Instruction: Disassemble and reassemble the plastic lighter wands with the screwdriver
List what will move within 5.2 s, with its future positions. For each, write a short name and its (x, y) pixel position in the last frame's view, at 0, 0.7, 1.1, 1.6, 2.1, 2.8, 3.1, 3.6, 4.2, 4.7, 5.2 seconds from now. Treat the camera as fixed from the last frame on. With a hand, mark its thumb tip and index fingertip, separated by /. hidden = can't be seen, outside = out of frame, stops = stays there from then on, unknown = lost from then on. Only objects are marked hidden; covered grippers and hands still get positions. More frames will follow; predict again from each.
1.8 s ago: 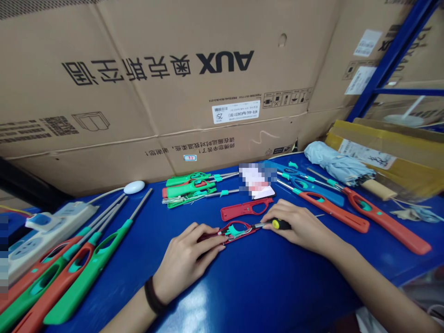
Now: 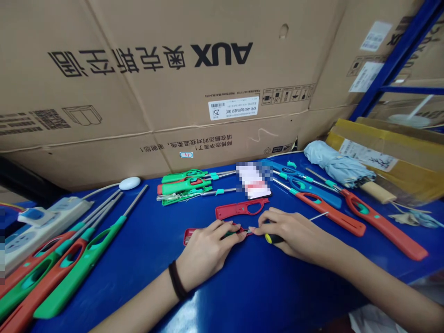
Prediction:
black and yellow screwdriver: (279, 237) (292, 208) (277, 191) (254, 226) (262, 228) (260, 232) (260, 232) (258, 235) (260, 233) (256, 226) (255, 226)
red lighter wand body with metal nozzle: (241, 233) (234, 242) (234, 242) (234, 242) (230, 244) (230, 245) (229, 245) (226, 245) (225, 243) (222, 230) (223, 232)
red lighter casing half: (241, 208) (240, 208) (236, 207) (207, 232) (214, 234) (215, 239) (214, 239) (211, 240) (212, 239) (212, 226) (215, 228)
left hand: (235, 241)/(246, 237) (229, 226)/(236, 222) (220, 215)/(224, 213) (191, 230)/(195, 237) (202, 255)/(205, 235) (204, 259)/(206, 237) (199, 257)/(204, 238) (198, 257)/(200, 239) (197, 263)/(198, 239) (198, 242)/(198, 225) (206, 244)/(203, 230)
right hand: (276, 237)/(252, 236) (267, 212)/(258, 204) (257, 184)/(248, 182) (236, 230)/(222, 220) (244, 239)/(234, 231) (246, 245)/(239, 241) (247, 244)/(238, 242) (246, 246)/(235, 241) (243, 245)/(239, 246) (241, 233)/(236, 225) (237, 232)/(231, 225)

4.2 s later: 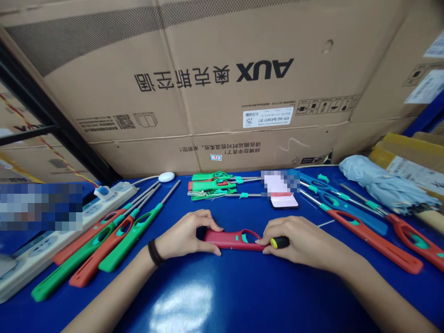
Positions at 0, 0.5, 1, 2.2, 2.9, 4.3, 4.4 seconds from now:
red lighter wand body with metal nozzle: (247, 245) (245, 231) (246, 234) (245, 243) (246, 241) (248, 246) (250, 239)
red lighter casing half: (234, 239) (235, 227) (238, 229) (238, 238) (237, 236) (241, 240) (241, 234)
left hand: (221, 256)/(223, 235) (223, 238)/(223, 222) (231, 241)/(228, 228) (236, 248)/(237, 233) (234, 245)/(236, 229) (235, 248)/(239, 242) (233, 243)/(237, 233)
right hand: (266, 250)/(262, 250) (264, 239)/(259, 230) (260, 236)/(255, 228) (257, 247)/(249, 237) (256, 246)/(250, 236) (259, 243)/(252, 236) (263, 247)/(257, 233)

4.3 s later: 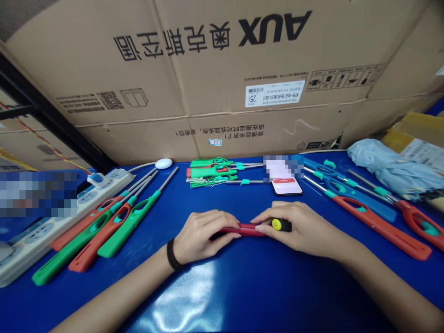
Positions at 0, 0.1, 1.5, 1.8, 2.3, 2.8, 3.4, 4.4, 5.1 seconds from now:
black and yellow screwdriver: (286, 225) (290, 222) (269, 238) (269, 237) (278, 221) (279, 225) (281, 223) (303, 209) (298, 215)
red lighter wand body with metal nozzle: (248, 232) (251, 225) (246, 231) (246, 229) (248, 218) (249, 228) (249, 218) (249, 209) (247, 210)
red lighter casing half: (242, 227) (242, 221) (241, 227) (241, 226) (236, 215) (236, 222) (236, 213) (232, 205) (231, 206)
left hand: (236, 235)/(240, 229) (233, 230)/(238, 220) (241, 234)/(246, 225) (239, 234)/(246, 224) (225, 224)/(232, 211) (232, 216)/(224, 223) (226, 208)/(228, 208) (217, 196)/(211, 227) (217, 195)/(210, 227)
right hand: (261, 230)/(254, 223) (264, 234)/(259, 220) (257, 234)/(258, 238) (259, 232)/(259, 237) (259, 223)/(260, 219) (258, 224)/(257, 223) (258, 224)/(260, 221) (277, 220)/(276, 211) (271, 221)/(268, 212)

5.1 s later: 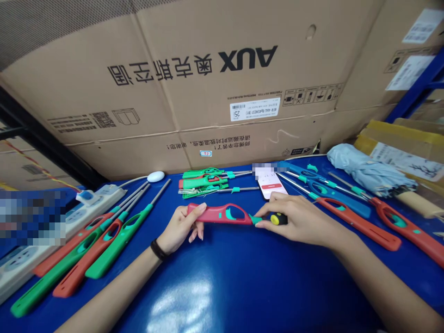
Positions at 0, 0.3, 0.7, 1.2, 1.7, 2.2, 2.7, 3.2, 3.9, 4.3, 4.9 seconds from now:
black and yellow screwdriver: (283, 218) (278, 222) (278, 227) (280, 226) (294, 198) (271, 204) (205, 203) (230, 187) (263, 203) (264, 206) (265, 208)
red lighter wand body with metal nozzle: (236, 217) (235, 216) (238, 220) (237, 222) (250, 235) (248, 233) (240, 240) (252, 238) stops
red lighter casing half: (221, 215) (219, 213) (221, 218) (221, 219) (234, 233) (233, 235) (231, 241) (236, 239) stops
left hand: (207, 204)/(203, 237) (206, 203)/(200, 237) (210, 210)/(206, 241) (211, 210)/(216, 230) (228, 256)/(235, 228) (225, 232)/(236, 226) (220, 259)/(214, 237) (213, 242)/(208, 224) (206, 197)/(205, 192) (205, 198)/(204, 199) (202, 198)/(203, 202)
right hand: (259, 226)/(257, 218) (257, 225)/(255, 221) (257, 227)/(253, 227) (258, 231)/(254, 227) (270, 202)/(265, 200) (249, 202)/(242, 198) (191, 193)/(191, 201) (213, 183)/(213, 189) (244, 199)/(246, 200) (244, 204)/(245, 205) (244, 207)/(245, 209)

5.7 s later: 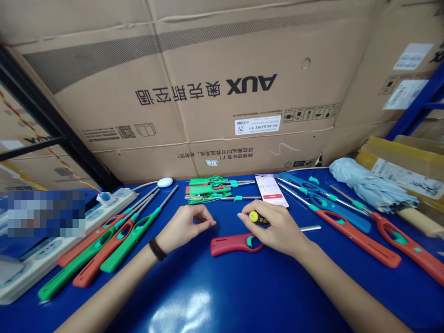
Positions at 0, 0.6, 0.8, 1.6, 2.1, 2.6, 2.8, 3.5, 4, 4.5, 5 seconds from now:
black and yellow screwdriver: (260, 218) (259, 222) (261, 219) (259, 221) (258, 222) (259, 219) (261, 216) (232, 210) (226, 215) (223, 217) (219, 222)
red lighter wand body with metal nozzle: (252, 243) (252, 243) (252, 243) (252, 243) (252, 243) (252, 243) (252, 243) (251, 247) (245, 251) (243, 251) (241, 252)
tiny metal screw: (215, 223) (220, 235) (221, 232) (215, 229) (213, 243) (213, 245) hidden hidden hidden hidden hidden
left hand: (216, 222)/(213, 226) (214, 230)/(218, 234) (219, 226)/(222, 225) (214, 223)/(215, 227) (206, 237)/(211, 242) (212, 249)/(213, 244) (211, 247)/(214, 247) (221, 255)/(226, 239) (225, 260)/(231, 241) stops
right hand: (242, 218)/(243, 220) (241, 221)/(241, 223) (243, 218)/(244, 220) (242, 220)/(245, 223) (241, 221)/(244, 223) (243, 218)/(243, 221) (244, 214)/(245, 217) (230, 197)/(223, 189) (231, 206)/(219, 192) (225, 208)/(215, 191) (214, 219)/(216, 206)

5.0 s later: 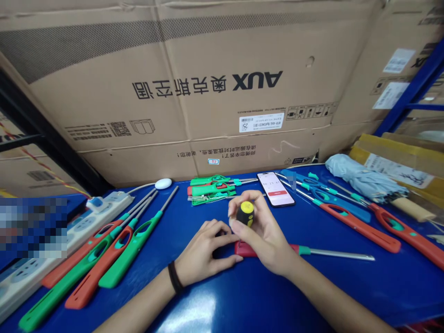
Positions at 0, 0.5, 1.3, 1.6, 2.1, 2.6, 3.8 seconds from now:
right hand: (238, 217)/(237, 203) (245, 208)/(230, 205) (236, 218)/(236, 207) (238, 214)/(232, 208) (242, 215)/(234, 206) (247, 205)/(228, 210) (243, 220)/(233, 206)

